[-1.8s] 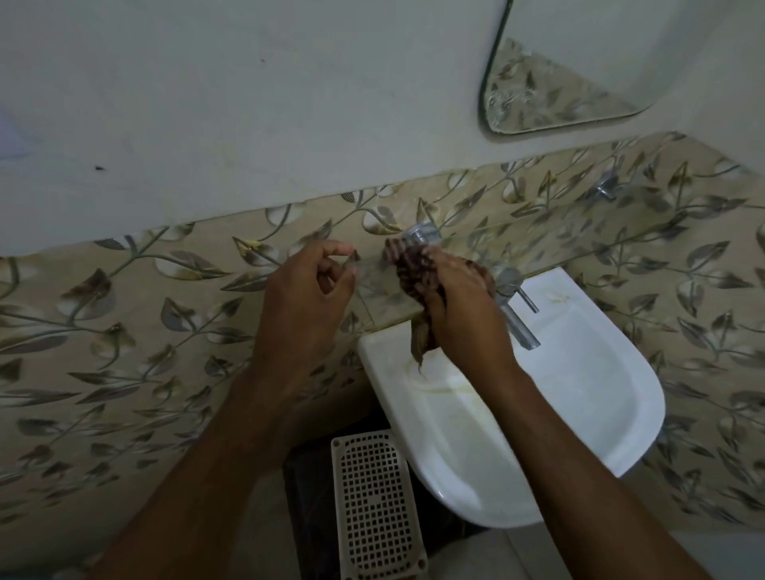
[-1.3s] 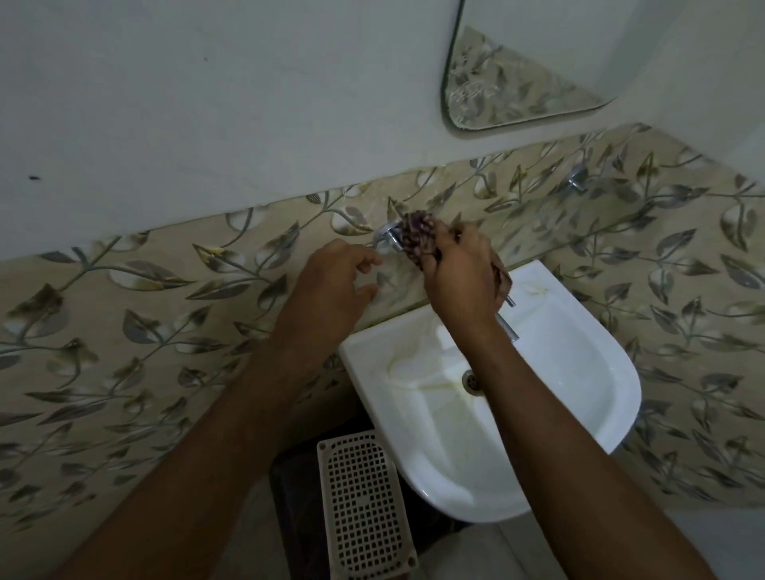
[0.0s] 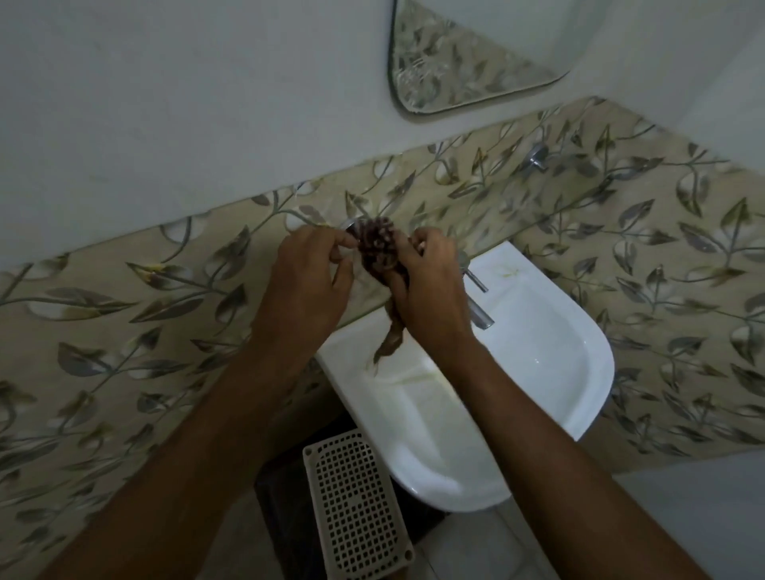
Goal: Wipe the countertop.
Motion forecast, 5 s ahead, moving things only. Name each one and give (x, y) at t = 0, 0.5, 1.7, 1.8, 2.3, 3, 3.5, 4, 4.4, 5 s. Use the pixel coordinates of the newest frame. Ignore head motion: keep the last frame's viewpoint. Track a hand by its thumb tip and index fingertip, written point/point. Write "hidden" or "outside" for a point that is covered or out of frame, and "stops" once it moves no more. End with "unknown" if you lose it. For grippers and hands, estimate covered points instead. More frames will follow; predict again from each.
brown checkered cloth: (379, 248) (397, 238) (450, 220) (481, 203) (476, 201) (468, 202) (536, 176) (559, 171) (563, 159) (566, 154)
left hand: (344, 258)/(350, 246) (376, 243)/(378, 229) (417, 250)/(420, 236) (418, 250)/(420, 236) (425, 242)/(429, 229) (428, 235)/(430, 223) (449, 236)/(445, 226) (466, 237)/(461, 224) (455, 231)/(444, 225) (450, 229)/(442, 223)
right hand: (391, 264)/(400, 241) (410, 257)/(415, 227) (463, 237)/(470, 210) (489, 218)/(496, 198) (484, 215)/(491, 197) (474, 216)/(479, 194) (538, 186)/(548, 179) (566, 183)/(576, 172) (563, 176)/(578, 169) (579, 174)/(584, 160)

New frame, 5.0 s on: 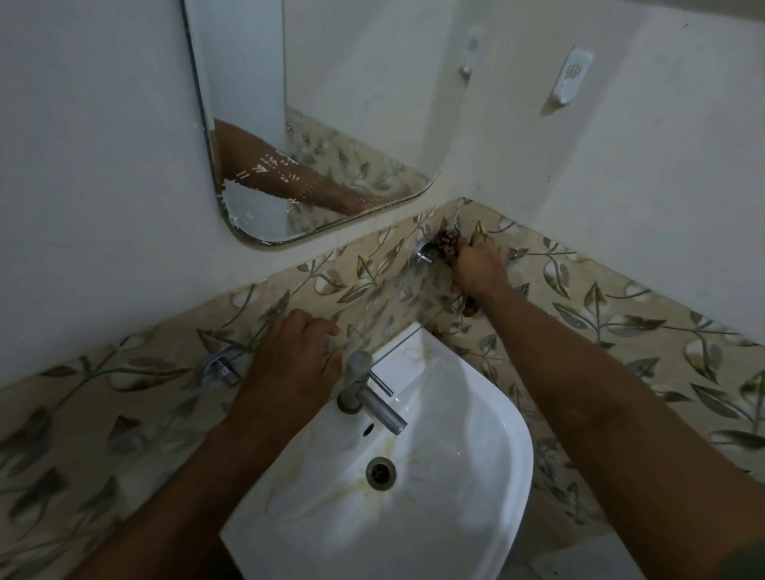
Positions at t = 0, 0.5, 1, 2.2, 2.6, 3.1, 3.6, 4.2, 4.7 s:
brown checkered cloth: (451, 246) (465, 248) (451, 252) (451, 260) (456, 261) (456, 262) (458, 263) (407, 286) (393, 294)
left hand: (334, 348)/(329, 338) (337, 349)/(330, 338) (335, 344)/(328, 330) (339, 348)/(329, 335) (344, 354)/(335, 341) (340, 350)/(328, 337) (338, 353)/(327, 339) (343, 360)/(332, 347) (329, 375)/(321, 362)
right hand: (464, 264)/(467, 250) (474, 263)/(476, 262) (460, 262)/(465, 258) (458, 274)/(464, 262) (463, 274)/(470, 261) (464, 278)/(469, 263) (464, 284)/(472, 269) (416, 296)/(417, 278) (402, 308)/(402, 290)

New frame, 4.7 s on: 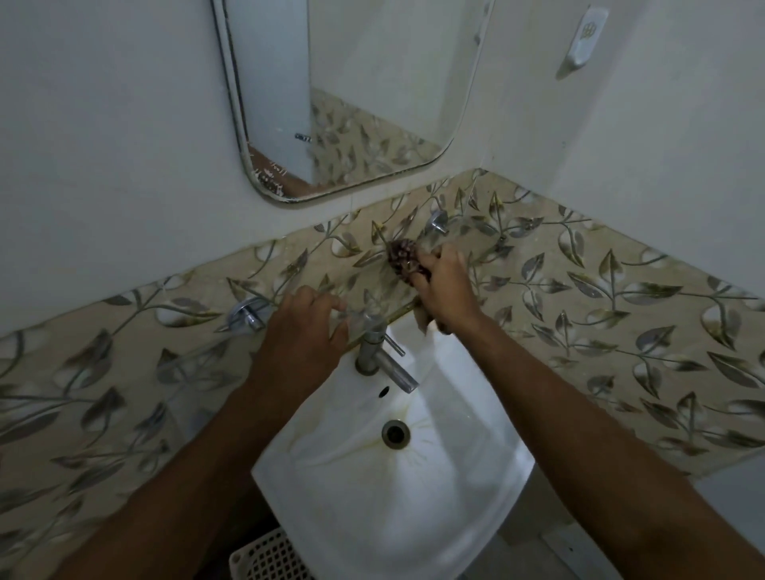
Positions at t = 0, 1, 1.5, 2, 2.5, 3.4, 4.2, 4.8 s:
brown checkered cloth: (406, 259) (367, 286) (342, 302) (327, 305) (214, 355) (241, 405) (243, 417) (313, 352)
left hand: (342, 323)/(336, 314) (293, 335)/(288, 318) (257, 347)/(252, 330) (184, 369)/(193, 353) (145, 359)/(168, 344) (183, 360)/(200, 354) (185, 377)/(188, 376) (248, 363)/(253, 354)
right hand: (414, 272)/(415, 256) (379, 303)/(381, 275) (351, 321)/(353, 296) (335, 322)/(342, 299) (229, 372)/(235, 332) (256, 426)/(257, 388) (264, 387)/(233, 383) (324, 340)/(299, 332)

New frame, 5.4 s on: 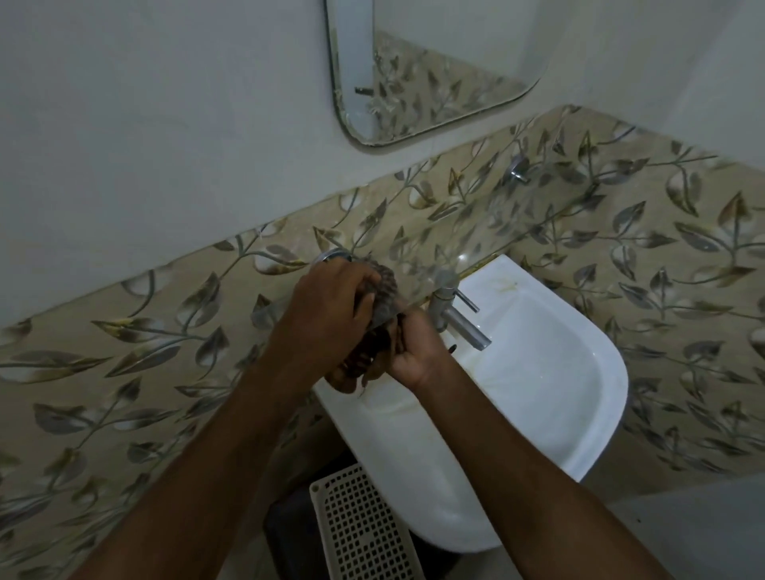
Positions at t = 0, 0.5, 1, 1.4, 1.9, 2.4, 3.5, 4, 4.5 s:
brown checkered cloth: (377, 325) (392, 317) (448, 259) (428, 262) (433, 279) (488, 253) (523, 219) (522, 219) (549, 189)
left hand: (369, 292)/(371, 278) (373, 281)/(376, 274) (397, 285)/(400, 269) (406, 281)/(410, 263) (394, 288)/(397, 262) (438, 275)/(429, 258) (490, 272)/(488, 242) (504, 259)/(504, 239) (494, 260)/(492, 242)
right hand: (379, 290)/(349, 288) (403, 290)/(376, 286) (454, 245)/(433, 238) (438, 247)/(409, 243) (441, 273)/(416, 264) (509, 247)/(483, 236) (533, 222)/(521, 208) (538, 221)/(526, 205) (564, 199)/(550, 179)

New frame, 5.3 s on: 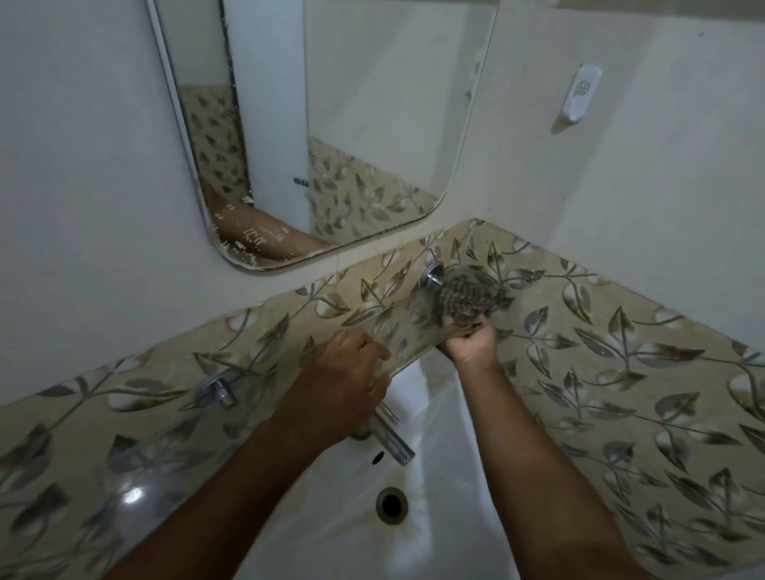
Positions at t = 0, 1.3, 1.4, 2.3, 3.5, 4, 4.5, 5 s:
brown checkered cloth: (465, 299) (431, 328) (406, 345) (357, 390) (267, 446) (196, 513) (162, 544) (213, 561)
left hand: (384, 376)/(383, 360) (368, 381)/(364, 363) (370, 380)/(366, 359) (335, 375)/(333, 355) (224, 442)/(219, 408) (164, 484)/(169, 443) (93, 575)/(88, 521) outside/(120, 555)
right hand: (473, 316)/(460, 301) (453, 332)/(442, 319) (425, 343)/(408, 333) (366, 382)/(341, 376) (289, 440)/(248, 432) (216, 497)/(171, 485) (210, 512)/(147, 520) (255, 529)/(206, 536)

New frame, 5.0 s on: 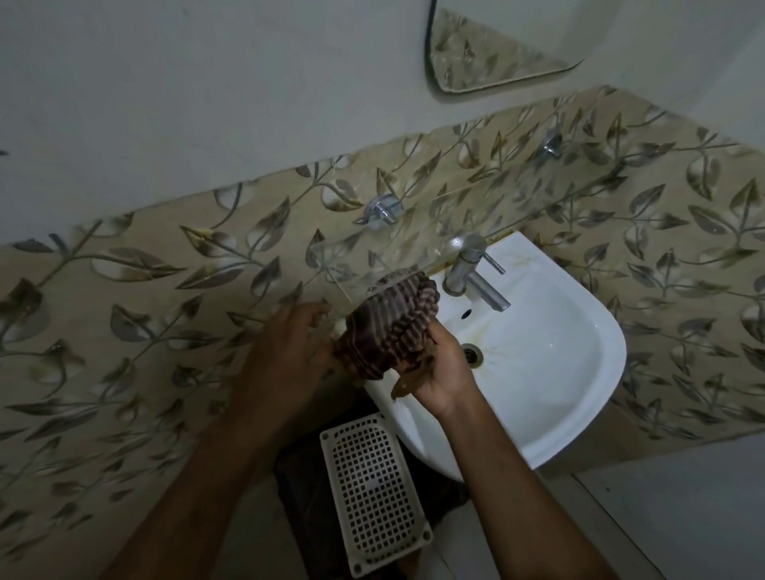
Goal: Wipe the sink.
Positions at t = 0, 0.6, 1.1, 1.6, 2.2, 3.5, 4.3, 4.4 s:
brown checkered cloth: (390, 325) (381, 372) (364, 335) (363, 331) (382, 326) (396, 317) (390, 380) (386, 375)
left hand: (326, 335)/(325, 312) (381, 404)/(374, 380) (366, 385)/(357, 360) (375, 366)/(367, 343) (373, 381)/(374, 363) (384, 365)/(383, 351) (383, 386)/(382, 383) (383, 391)/(381, 388)
right hand: (416, 312)/(387, 306) (381, 403)/(386, 370) (373, 358)/(368, 339) (372, 350)/(369, 335) (382, 339)/(383, 330) (402, 328)/(402, 324) (397, 396)/(398, 390) (398, 391)/(396, 379)

